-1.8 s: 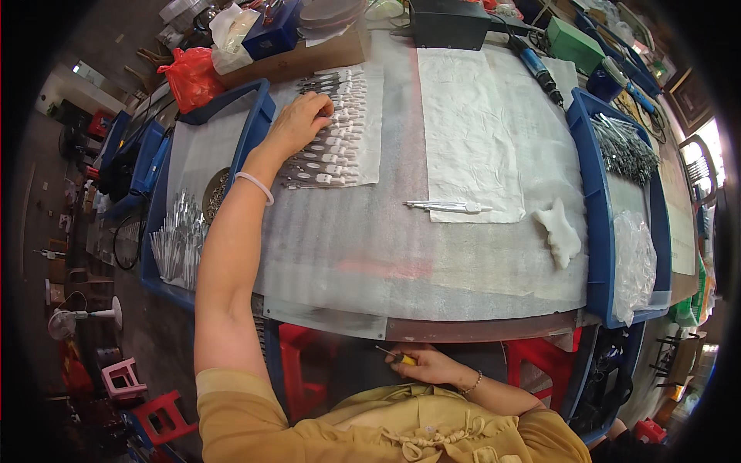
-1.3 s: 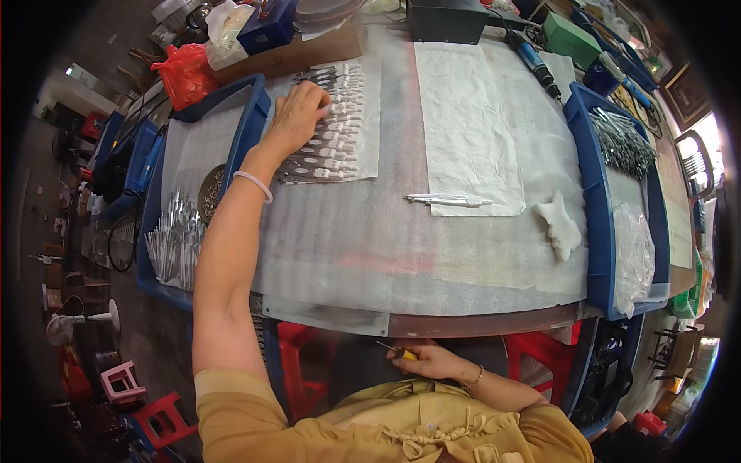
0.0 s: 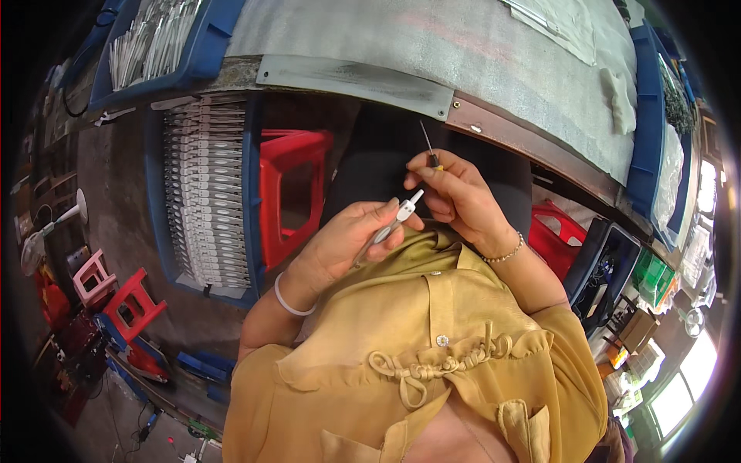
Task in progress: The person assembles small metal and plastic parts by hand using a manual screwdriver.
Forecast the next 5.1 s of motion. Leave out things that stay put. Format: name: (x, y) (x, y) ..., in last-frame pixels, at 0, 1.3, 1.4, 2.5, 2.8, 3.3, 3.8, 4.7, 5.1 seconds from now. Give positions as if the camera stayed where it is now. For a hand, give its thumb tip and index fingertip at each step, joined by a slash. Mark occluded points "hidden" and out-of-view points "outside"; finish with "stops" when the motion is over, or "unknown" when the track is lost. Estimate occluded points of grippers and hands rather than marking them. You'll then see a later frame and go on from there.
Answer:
small yellow-handled screwdriver: (434, 160) (417, 235) (417, 233) (470, 202) (443, 204) (441, 200) (432, 188) stops
metal drawing compass with white plastic head: (391, 227) (347, 181) (346, 180) (384, 181) (391, 179) (395, 181) (399, 181) (395, 175) (394, 176)
left hand: (394, 198)/(416, 224) (352, 158)/(370, 163) (351, 161)/(369, 165) (391, 183)/(405, 193) (398, 184)/(410, 196) (400, 189)/(406, 194) (402, 188)/(394, 190) (402, 182)/(403, 191) (401, 183)/(401, 195)
right hand: (426, 173)/(415, 171) (418, 247)/(409, 238) (417, 244)/(408, 236) (464, 218)/(461, 198) (452, 224)/(444, 198) (449, 214)/(441, 192) (445, 192)/(436, 188) (456, 217)/(447, 192) (454, 213)/(442, 188)

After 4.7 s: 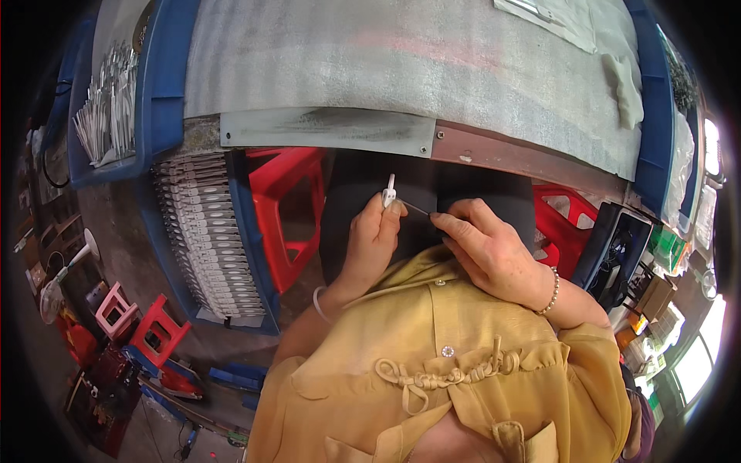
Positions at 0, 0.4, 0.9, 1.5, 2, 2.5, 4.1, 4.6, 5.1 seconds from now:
small yellow-handled screwdriver: (428, 214) (424, 212) (425, 203) (418, 205) (419, 215) (439, 212) (421, 211) (419, 205) (406, 197)
left hand: (395, 205)/(399, 213) (395, 206)/(397, 217) (394, 200)/(388, 203) (392, 199)/(383, 203) (394, 201)/(396, 211) (397, 203)/(396, 207) (391, 205)/(397, 213) (396, 200)/(391, 202) (393, 199)/(391, 200)
right hand: (452, 243)/(439, 220) (450, 238)/(435, 215) (439, 214)/(430, 195) (425, 219)/(419, 201) (445, 243)/(433, 220) (449, 221)/(435, 197) (451, 242)/(432, 216) (431, 216)/(425, 205) (437, 224)/(416, 198)

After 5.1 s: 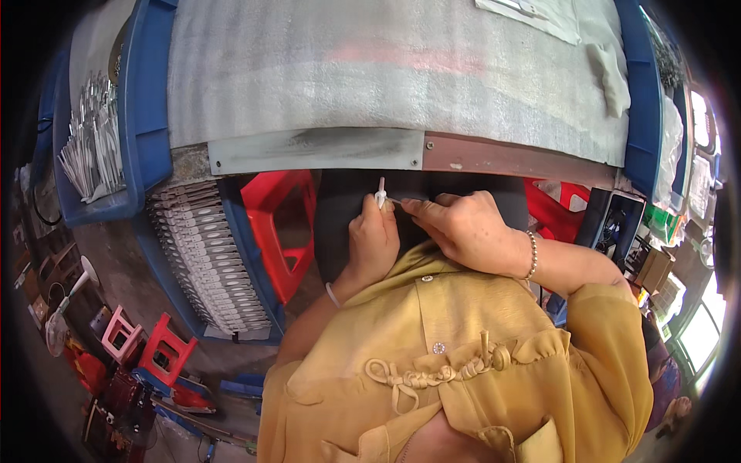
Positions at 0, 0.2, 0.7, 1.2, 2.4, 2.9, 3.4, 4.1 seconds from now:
small yellow-handled screwdriver: (399, 203) (411, 207) (450, 190) (434, 192) (434, 192) (434, 192) (434, 192) (431, 184)
metal drawing compass with white plastic head: (380, 198) (376, 198) (356, 219) (383, 213) (389, 229) (387, 229) (384, 229) (377, 226)
left hand: (387, 204)/(385, 204) (386, 202)/(377, 204) (360, 208)/(375, 209) (387, 221)/(388, 209) (382, 240)/(384, 226) (382, 240)/(382, 227) (383, 238)/(386, 226) (378, 226)/(392, 224)
right hand: (432, 225)/(409, 202) (419, 219)/(410, 202) (453, 205)/(444, 180) (386, 243)/(391, 255) (382, 262)/(395, 270) (380, 263)/(393, 271) (380, 262)/(389, 268) (427, 200)/(436, 161)

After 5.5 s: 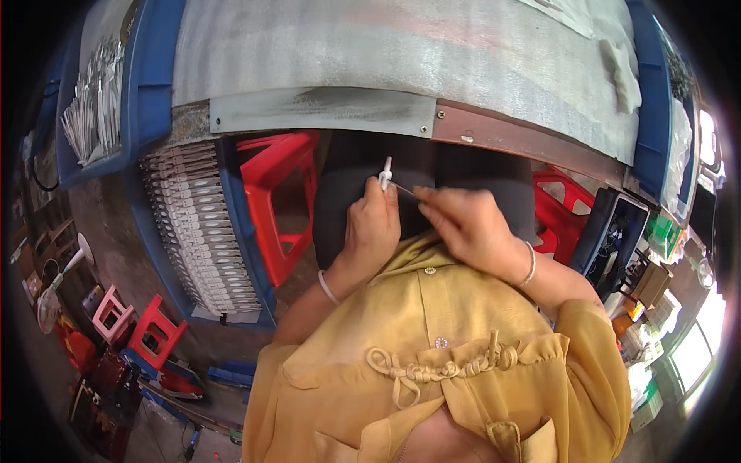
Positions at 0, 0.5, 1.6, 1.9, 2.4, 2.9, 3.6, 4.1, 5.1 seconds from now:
small yellow-handled screwdriver: (415, 194) (404, 187) (430, 196) (420, 186) (402, 184) (415, 189) (432, 196) (435, 194) hidden
metal drawing compass with white plastic head: (384, 181) (383, 180) (382, 181) (380, 178) (378, 178) (338, 176) (357, 199) (379, 197) (384, 222)
crumpled white wiping cloth: (619, 75) (619, 75) (619, 75) (619, 75) (619, 75) (619, 75) (619, 75) (612, 59) (420, 192)
left hand: (394, 190)/(385, 195) (391, 187)/(382, 192) (391, 188)/(389, 200) (390, 184)/(383, 193) (387, 184)/(381, 190) (348, 185)/(355, 192) (360, 189)/(376, 199) (379, 204)/(382, 204) (410, 217)/(402, 192)
right hand: (427, 215)/(419, 195) (427, 209)/(411, 186) (453, 216)/(440, 193) (431, 195)/(427, 186) (417, 199)/(407, 175) (426, 201)/(420, 182) (459, 214)/(458, 197) (614, 79)/(620, 61) (410, 232)/(419, 172)

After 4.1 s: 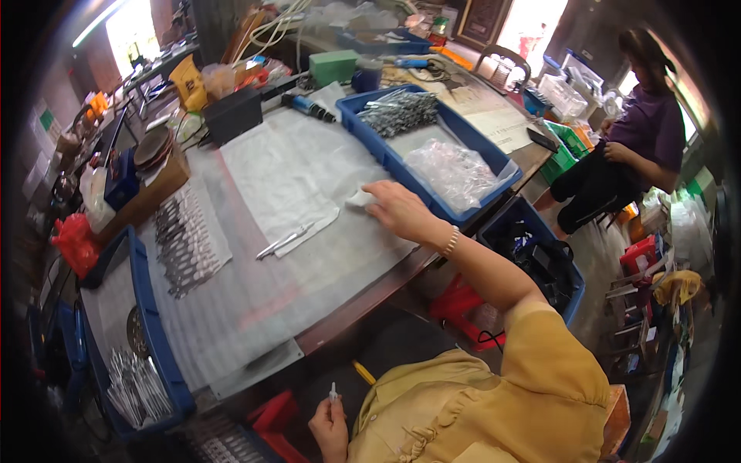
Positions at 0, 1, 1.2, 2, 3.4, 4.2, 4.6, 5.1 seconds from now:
metal drawing compass with white plastic head: (333, 397) (332, 406) (331, 406) (345, 402) (346, 407) (345, 410) (345, 409) (348, 429)
crumpled white wiping cloth: (361, 200) (330, 380) (333, 383) (342, 389) (345, 376) (344, 383) (334, 384) (344, 406)
left hand: (335, 400)/(340, 400) (342, 394)/(332, 386) (339, 398)/(331, 394) (355, 408)/(341, 404) (346, 418)/(337, 412) (349, 420)/(337, 413) (346, 421)/(338, 415) (346, 423)/(363, 421)
right hand: (371, 210)/(365, 194) (347, 401)/(323, 371) (346, 392)/(321, 363) (347, 391)/(328, 374) (342, 385)/(325, 366) (339, 392)/(326, 374) (337, 398)/(321, 384) (352, 401)/(329, 391)

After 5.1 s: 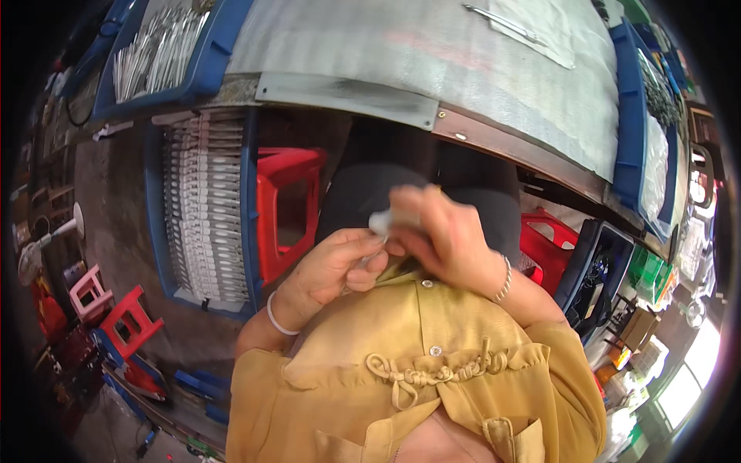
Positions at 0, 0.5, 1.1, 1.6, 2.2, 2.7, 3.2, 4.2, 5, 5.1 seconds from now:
metal drawing compass with white plastic head: (373, 249) (384, 234) (397, 215) (401, 208) (387, 231) (343, 231) (225, 220) hidden hidden hidden
crumpled white wiping cloth: (391, 220) (384, 210) (408, 189) (409, 188) (590, 102) stops
left hand: (378, 241)/(395, 256) (377, 236)/(385, 214) (388, 224)/(399, 242) (387, 217)/(397, 198) (384, 241)/(407, 236) (358, 242)/(350, 195) (229, 247)/(183, 232) (259, 242)/(233, 233) (350, 178)/(334, 153) (355, 179)/(335, 151)
right hand: (411, 226)/(408, 193) (409, 213)/(414, 173) (424, 216)/(427, 187) (435, 202)/(445, 171) (609, 101)/(628, 84) (378, 238)/(358, 226) (242, 216)/(230, 211) (183, 203)/(180, 201) (418, 197)/(426, 174) (418, 196)/(426, 171)

